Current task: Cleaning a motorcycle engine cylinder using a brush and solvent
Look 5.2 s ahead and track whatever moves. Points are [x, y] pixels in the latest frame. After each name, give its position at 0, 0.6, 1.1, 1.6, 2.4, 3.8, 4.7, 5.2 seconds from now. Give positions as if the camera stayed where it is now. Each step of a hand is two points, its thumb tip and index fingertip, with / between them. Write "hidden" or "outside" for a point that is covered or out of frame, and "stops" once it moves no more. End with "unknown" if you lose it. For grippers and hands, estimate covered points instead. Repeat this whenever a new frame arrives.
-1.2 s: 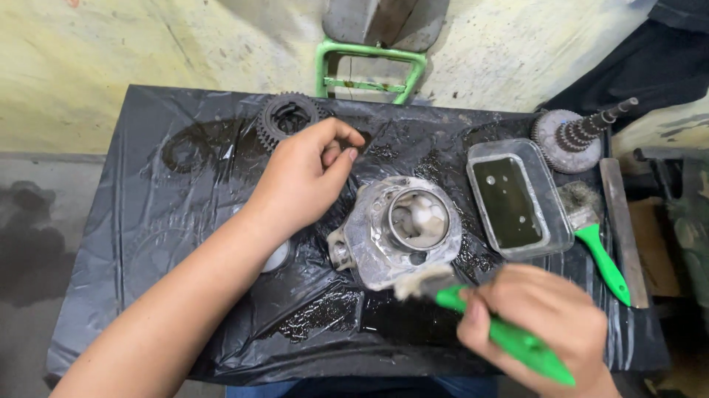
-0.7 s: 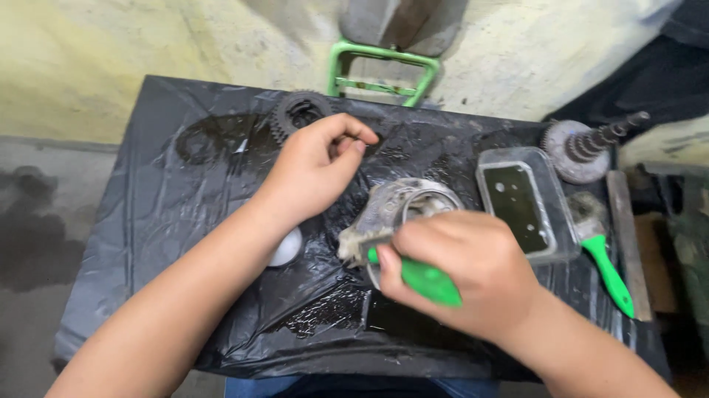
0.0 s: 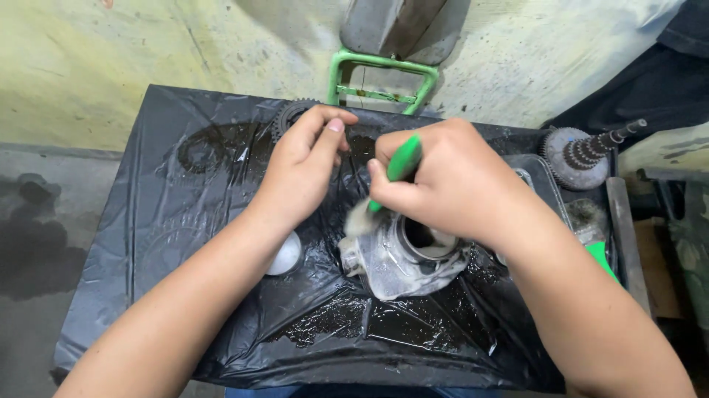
green-handled brush with pale bristles: [390, 182] [446, 139] [449, 147] [434, 141] [407, 208] [389, 236] [389, 243] [399, 240]
left hand: [337, 123]/[354, 124] [345, 129]/[357, 128] stops
right hand: [376, 171]/[417, 186] [432, 120]/[475, 153] [432, 130]/[459, 166] [421, 129]/[466, 152] [392, 203]/[404, 220] [368, 242]/[377, 242] [368, 237]/[386, 243] [381, 230]/[400, 235]

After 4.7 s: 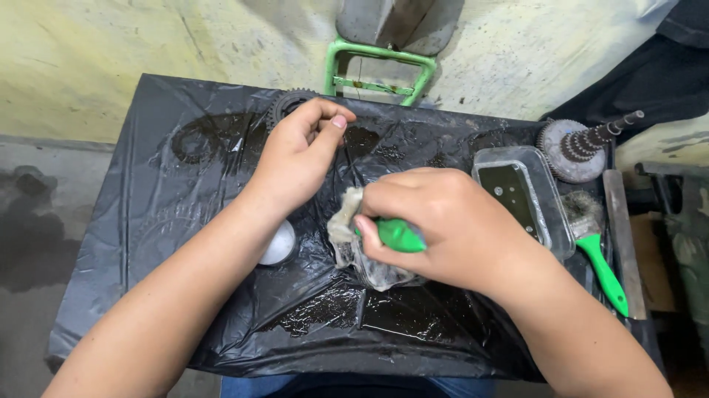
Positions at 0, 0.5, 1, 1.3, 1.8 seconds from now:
green-handled brush with pale bristles: [380, 230] [390, 227] [385, 244] [381, 206] [481, 298]
right hand: [359, 224]/[377, 229] [373, 216]/[391, 221] [371, 237]/[411, 244] [366, 194]/[389, 206] [450, 297]/[458, 303]

